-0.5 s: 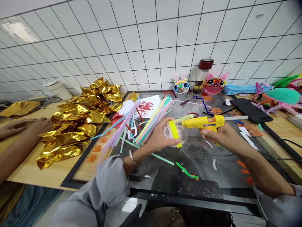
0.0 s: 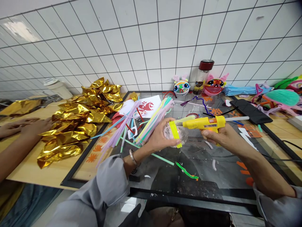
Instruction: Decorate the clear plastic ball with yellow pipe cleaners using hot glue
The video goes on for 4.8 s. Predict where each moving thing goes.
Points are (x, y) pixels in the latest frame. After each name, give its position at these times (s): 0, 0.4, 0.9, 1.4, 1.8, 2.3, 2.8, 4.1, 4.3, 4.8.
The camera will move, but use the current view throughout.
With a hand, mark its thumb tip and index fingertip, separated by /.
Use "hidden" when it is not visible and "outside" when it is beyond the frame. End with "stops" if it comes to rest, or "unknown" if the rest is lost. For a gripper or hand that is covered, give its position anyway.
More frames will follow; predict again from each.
yellow hot glue gun: (208, 124) (209, 124) (209, 123) (209, 123) (210, 123) (217, 119) (217, 118) (218, 121) stops
left hand: (181, 142)/(175, 121) (181, 142)/(175, 121) (181, 142)/(175, 121) (181, 142)/(175, 121) (182, 142)/(175, 122) (181, 140)/(175, 121) (178, 137)/(174, 120) (176, 133)/(174, 120) stops
right hand: (199, 133)/(208, 136) (200, 132)/(207, 135) (200, 132)/(207, 135) (199, 133)/(206, 135) (200, 132)/(211, 137) (208, 128)/(209, 130) (208, 127)/(209, 128) (209, 130)/(212, 129) (209, 128)/(211, 128) (209, 125)/(210, 126)

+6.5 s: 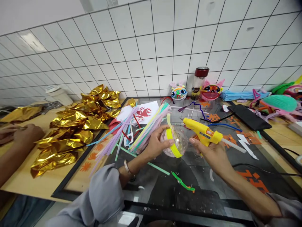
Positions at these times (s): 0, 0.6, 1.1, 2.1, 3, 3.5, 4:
yellow hot glue gun: (204, 132) (199, 138) (202, 137) (204, 141) stops
left hand: (174, 141)/(171, 129) (176, 140)/(172, 127) (181, 152)/(172, 127) stops
right hand: (189, 138)/(194, 137) (180, 149)/(191, 141) (185, 144)/(193, 138) (196, 147)/(198, 152) (195, 147)/(199, 153) (195, 147)/(203, 154) (196, 148)/(204, 155)

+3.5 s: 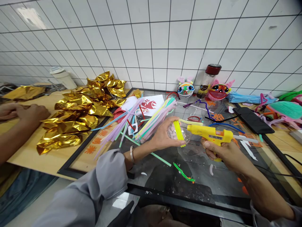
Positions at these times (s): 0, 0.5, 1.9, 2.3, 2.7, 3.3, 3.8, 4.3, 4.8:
yellow hot glue gun: (213, 136) (214, 136) (220, 132) (209, 141) (229, 152) stops
right hand: (202, 141)/(207, 149) (202, 142)/(208, 150) (208, 135)/(210, 138) (213, 146)/(208, 141) (202, 134)/(198, 122) (193, 136)/(186, 137) (191, 138)/(186, 139) (191, 139)/(187, 139) (191, 140)/(186, 141)

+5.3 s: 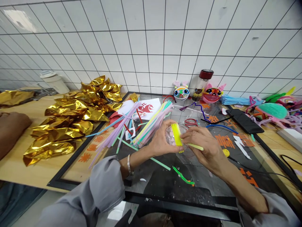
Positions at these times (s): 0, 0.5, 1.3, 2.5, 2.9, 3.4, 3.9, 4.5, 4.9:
left hand: (183, 150)/(176, 124) (183, 150)/(177, 125) (182, 151)/(177, 127) (182, 150)/(178, 131) (182, 151)/(176, 128) (183, 152)/(177, 132) (182, 153)/(174, 129) (183, 154)/(177, 126) (183, 156)/(176, 123)

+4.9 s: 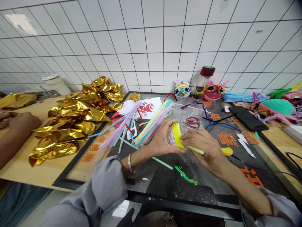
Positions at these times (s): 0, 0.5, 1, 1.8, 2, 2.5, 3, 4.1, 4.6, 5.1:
clear plastic ball with yellow pipe cleaners: (177, 136) (180, 142) (182, 144) (181, 141) stops
left hand: (185, 155)/(177, 122) (185, 165)/(180, 125) (185, 167)/(184, 130) (186, 161)/(183, 137) (185, 161)/(183, 137) (184, 157)/(184, 135) (183, 157)/(185, 136) stops
right hand: (187, 145)/(182, 146) (194, 161)/(183, 158) (195, 163)/(185, 161) (193, 156)/(186, 153) (193, 155)/(186, 153) (194, 153)/(186, 153) (195, 152)/(187, 153) (193, 150)/(187, 151) stops

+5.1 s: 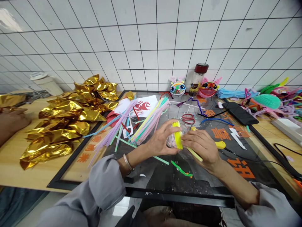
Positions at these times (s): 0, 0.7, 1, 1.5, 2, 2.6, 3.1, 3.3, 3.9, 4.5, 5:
clear plastic ball with yellow pipe cleaners: (177, 137) (175, 134) (172, 132) (171, 131) (166, 127) (166, 128) (167, 127) (166, 128) stops
yellow hot glue gun: (219, 144) (219, 144) (219, 144) (219, 144) (201, 141) (204, 133) (208, 104) (202, 114) (197, 122) stops
left hand: (180, 150)/(182, 131) (179, 146)/(175, 123) (175, 138)/(170, 119) (171, 133)/(167, 118) (167, 128)/(161, 114) (167, 130)/(162, 115) (167, 129)/(162, 115) (168, 129)/(163, 115) (168, 131)/(165, 117) stops
right hand: (187, 146)/(181, 146) (194, 137)/(191, 131) (196, 133)/(194, 130) (206, 128)/(203, 134) (211, 146)/(202, 136) (208, 137)/(203, 132) (199, 110)/(197, 116) (194, 117)/(196, 127) (191, 129)/(206, 139) (192, 130)/(205, 140) (192, 131)/(209, 139)

